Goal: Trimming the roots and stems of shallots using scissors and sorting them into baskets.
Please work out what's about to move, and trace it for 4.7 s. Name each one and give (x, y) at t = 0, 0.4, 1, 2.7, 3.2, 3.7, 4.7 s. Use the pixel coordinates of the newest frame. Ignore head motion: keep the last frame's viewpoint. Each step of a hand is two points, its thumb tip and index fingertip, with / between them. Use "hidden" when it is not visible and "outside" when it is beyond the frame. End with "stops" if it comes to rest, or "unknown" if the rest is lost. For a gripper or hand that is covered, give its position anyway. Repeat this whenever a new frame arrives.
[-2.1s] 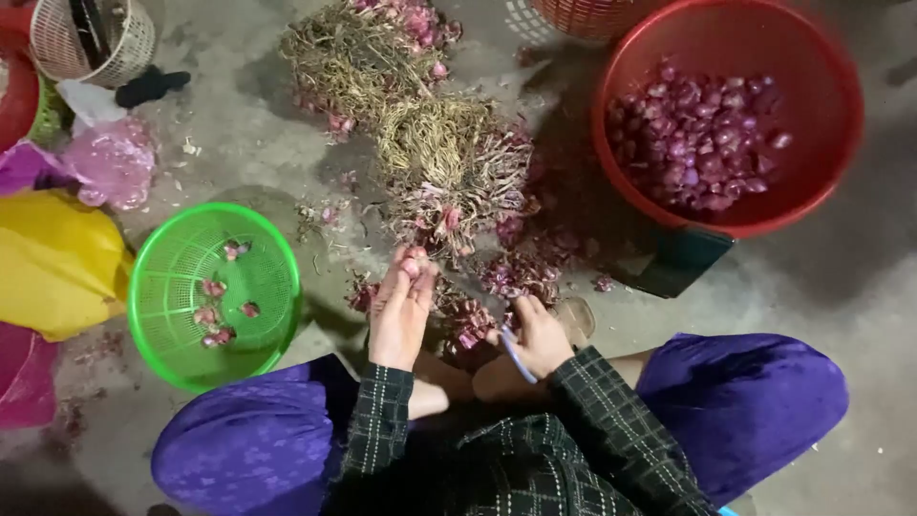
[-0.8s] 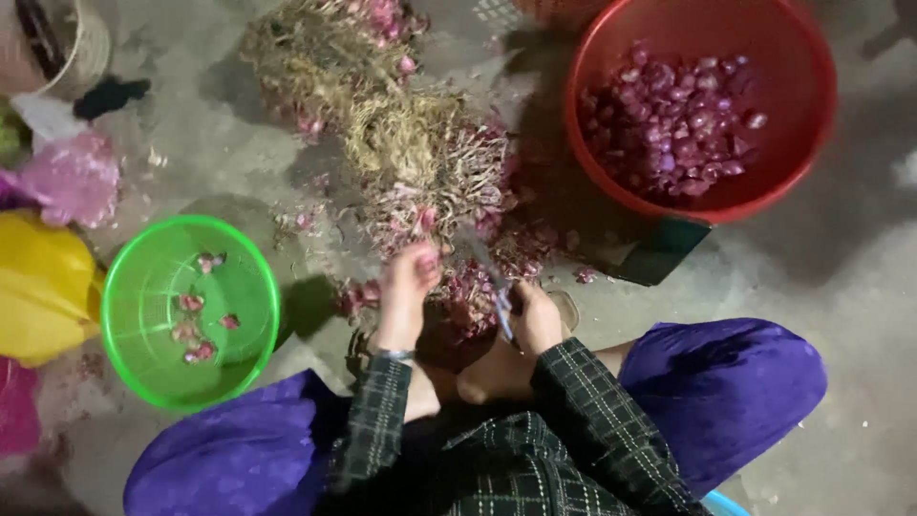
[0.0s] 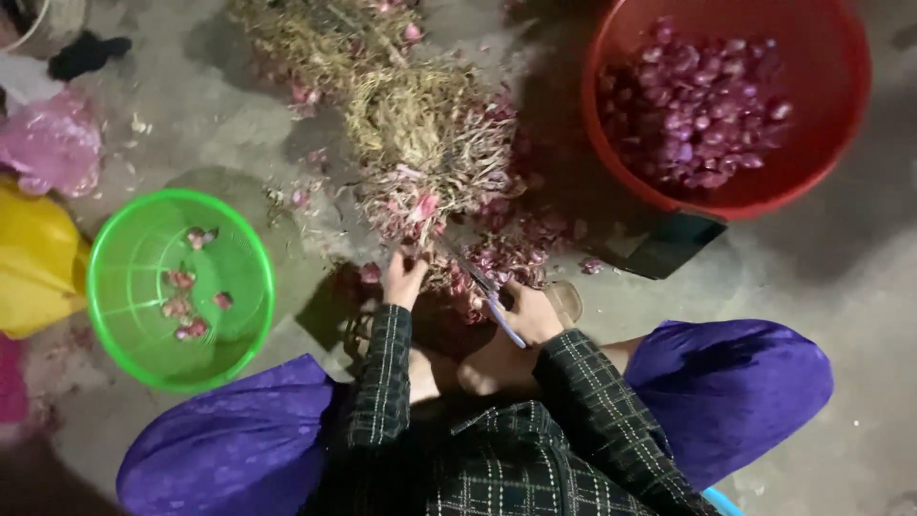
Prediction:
scissors with lavender handles: (484, 287) (467, 302) (449, 290) (499, 286) (512, 285) (533, 275) (498, 335)
pink shallot: hidden (395, 264) (390, 264) hidden hidden hidden (395, 302)
left hand: (430, 257)/(417, 250) (410, 262)/(396, 262) (405, 270)/(393, 263) unknown
right hand: (489, 307)/(504, 298) (469, 322)/(482, 315) (458, 314)/(469, 306) (486, 319)/(490, 321) (495, 333)/(493, 304) (499, 334)/(497, 307) (497, 368)/(513, 335)

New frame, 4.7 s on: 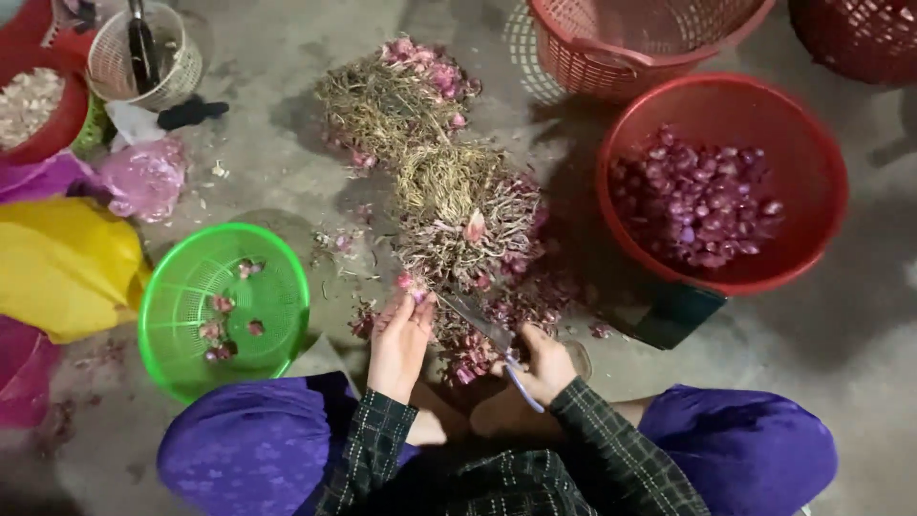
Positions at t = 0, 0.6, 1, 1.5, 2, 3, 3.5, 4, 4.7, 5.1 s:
scissors with lavender handles: (500, 340) (488, 338) (492, 337) (488, 333) (491, 325) (510, 295) (508, 295) (510, 295) (494, 308) (503, 296)
pink shallot: (415, 291) (431, 292) (428, 299) (424, 301) (428, 294) (475, 326) (477, 318) (474, 321) (470, 331) (463, 335)
left hand: (410, 296)/(413, 288) (422, 299)/(424, 284) (418, 295)/(422, 285) (411, 294)/(416, 289) (430, 301)/(427, 292) (476, 336)/(475, 322) (468, 334)/(472, 308) (466, 331)/(471, 313) (464, 338)/(467, 334) (454, 324)/(456, 325)
right hand: (497, 369)/(514, 342) (487, 365)/(497, 333) (491, 366)/(501, 336) (486, 363)/(502, 334) (486, 351)/(499, 333) (488, 321)/(492, 324) (478, 323)/(486, 311) (478, 328)/(490, 313) (472, 334)/(485, 317) (477, 328)/(484, 316)

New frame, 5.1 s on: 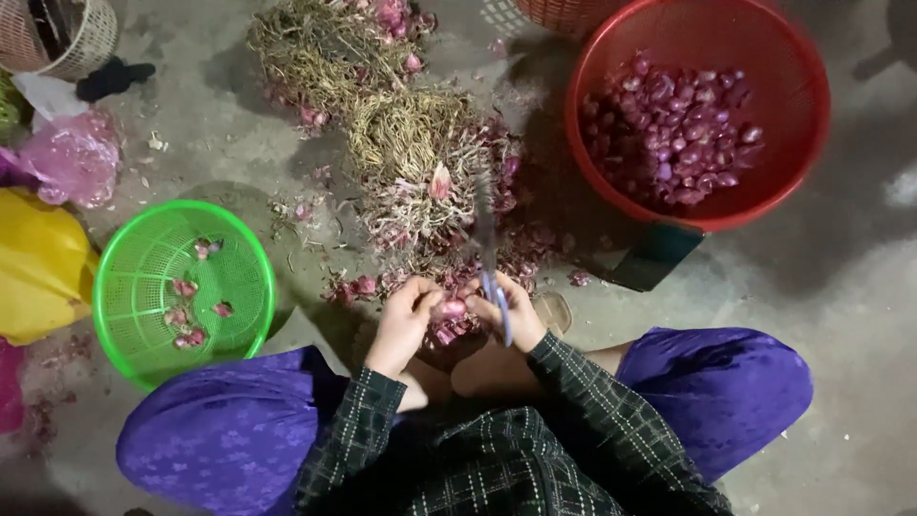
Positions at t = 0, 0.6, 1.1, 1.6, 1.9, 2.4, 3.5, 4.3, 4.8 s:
scissors with lavender handles: (489, 265) (498, 266) (509, 266) (517, 266) (479, 296) (477, 311) (475, 312) (572, 267) (564, 268)
bundle of shallots with dried stems: (427, 163) (427, 163) (427, 163) (427, 163) (427, 163) (427, 163) (427, 163) (448, 168) (399, 168)
pink shallot: (451, 308) (460, 294) (455, 294) (445, 286) (431, 297) (426, 299) (403, 276) hidden hidden
left hand: (441, 298)/(444, 299) (475, 314)/(453, 310) (465, 306)/(454, 281) (436, 289)/(441, 270) (417, 279)/(428, 277) (420, 286)/(425, 275) (418, 279)/(402, 259) (487, 217)/(476, 172) (355, 223)/(390, 205)
right hand: (464, 300)/(472, 287) (474, 292)/(474, 296) (472, 298)/(486, 282) (483, 279)/(481, 289) (468, 320)/(485, 303) (475, 337)/(493, 307) (480, 341)/(496, 320) (545, 275)/(551, 289) (542, 280)/(555, 297)

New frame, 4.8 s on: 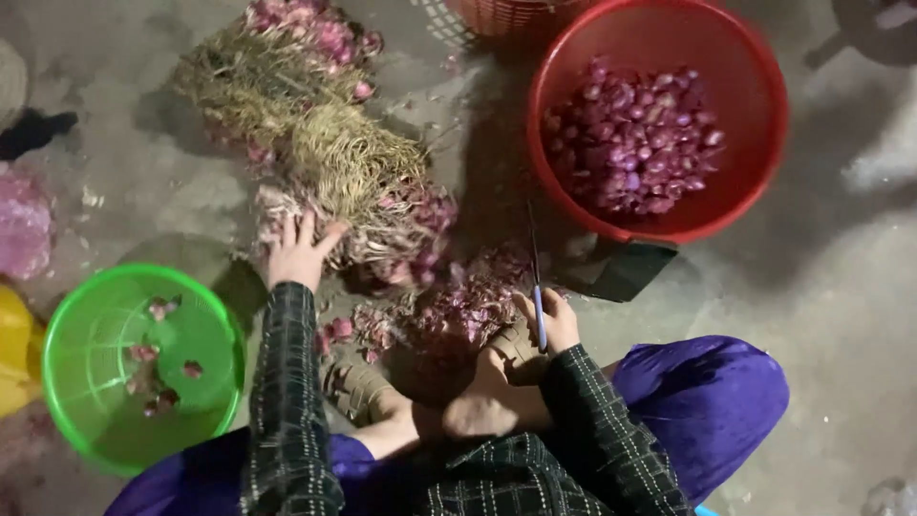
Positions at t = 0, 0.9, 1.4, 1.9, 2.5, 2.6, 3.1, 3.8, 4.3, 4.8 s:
scissors with lavender handles: (537, 281) (464, 309) (413, 323) (409, 316) (452, 287) (453, 289) (442, 303) (434, 315) stops
pink shallot: hidden (404, 289) (342, 298) (352, 302) (412, 322) (418, 327) (414, 338) (416, 352) stops
left hand: (314, 248)/(349, 226) (411, 305)/(414, 284) (350, 288)/(346, 296) (364, 308)/(351, 297) (401, 326)/(404, 335) (403, 337)/(404, 329) (422, 363)/(407, 329) (427, 373)/(413, 350) (419, 373)/(401, 346) (416, 373)/(400, 346)
right hand: (515, 296)/(530, 311) (474, 336)/(483, 318) (409, 340)/(422, 346) (415, 346)/(429, 333) (424, 324)/(432, 323) (430, 331)/(436, 331) (430, 347)/(431, 328) (433, 342)/(435, 326) (426, 354)/(429, 340) (425, 357)/(431, 348)

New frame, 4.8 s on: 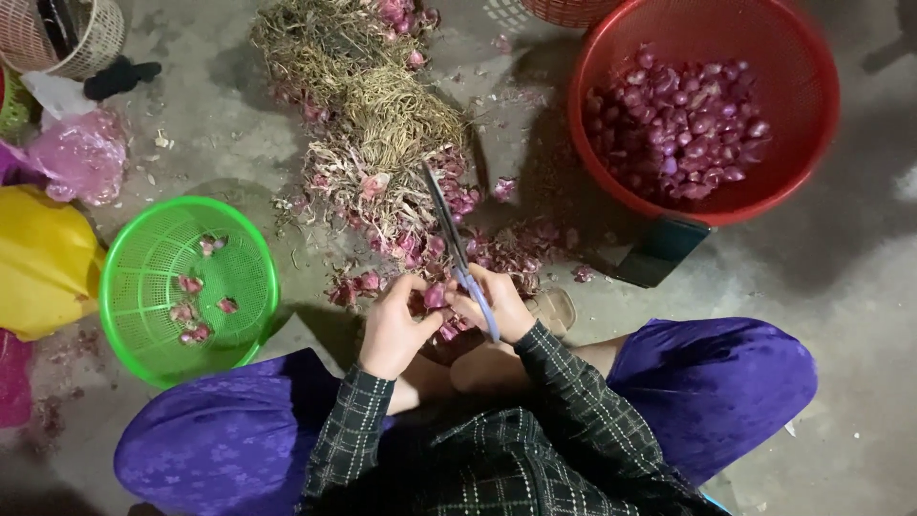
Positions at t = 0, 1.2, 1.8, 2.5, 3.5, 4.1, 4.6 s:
scissors with lavender handles: (461, 264) (454, 304) (454, 303) (484, 273) (501, 262) (459, 299) (438, 292)
pink shallot: (436, 295) (355, 264) (386, 263) hidden hidden hidden hidden
left hand: (441, 318)/(428, 291) (365, 265)/(352, 254) (395, 269)/(382, 255) (436, 252)/(423, 240) (436, 245)/(434, 232) (388, 243)/(370, 259) (386, 249)/(388, 259)
right hand: (451, 301)/(458, 294) (454, 331)/(467, 306) (452, 331)/(470, 316) (483, 290)/(492, 288) (482, 289)/(499, 287) (455, 315)/(467, 320) (431, 300)/(433, 307)

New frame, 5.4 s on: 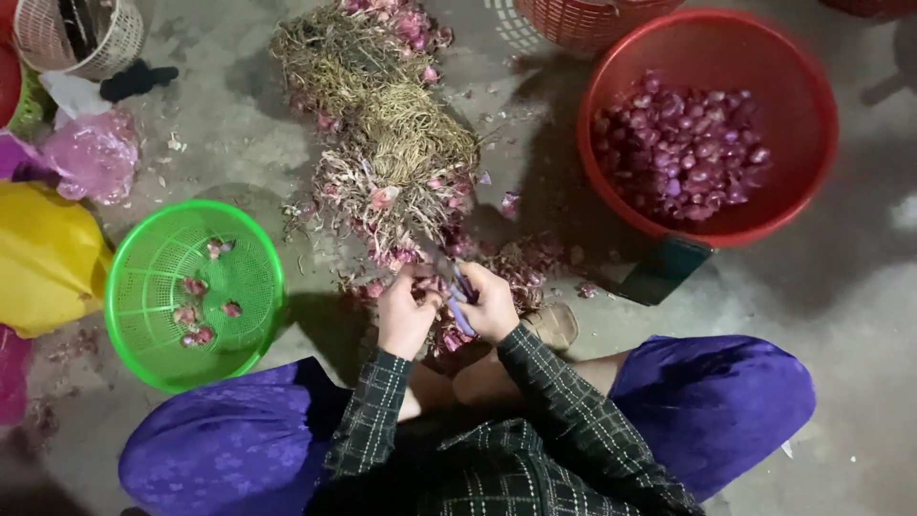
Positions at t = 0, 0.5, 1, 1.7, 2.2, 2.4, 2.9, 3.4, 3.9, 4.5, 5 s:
scissors with lavender handles: (453, 284) (488, 254) (465, 265) (458, 277) (460, 307) (461, 307) (494, 279) (731, 213) (473, 299) (443, 303) (446, 301)
pink shallot: (430, 291) (449, 283) (432, 291) (419, 277) (412, 275) (416, 275) (473, 308) hidden hidden hidden hidden
pink shallot: hidden hidden hidden hidden hidden hidden hidden hidden (372, 263) (391, 274) (400, 281)
left hand: (435, 293)/(430, 277) (431, 295)/(436, 292) (448, 306)/(444, 278) (429, 294)/(422, 282) (414, 275)/(401, 269) (416, 275)/(404, 271) (469, 323)/(480, 290) (465, 266)/(465, 242) (385, 254)/(375, 258) (385, 258)/(380, 266) (397, 271)/(391, 265)
right hand: (440, 301)/(447, 272) (461, 275)/(461, 284) (450, 295)/(459, 286) (455, 308)/(465, 282) (455, 338)/(473, 309) (456, 337)/(475, 319) (479, 310)/(487, 301) (697, 217)/(690, 233) (468, 312)/(476, 317) (441, 322)/(447, 321) (441, 316)/(453, 310)

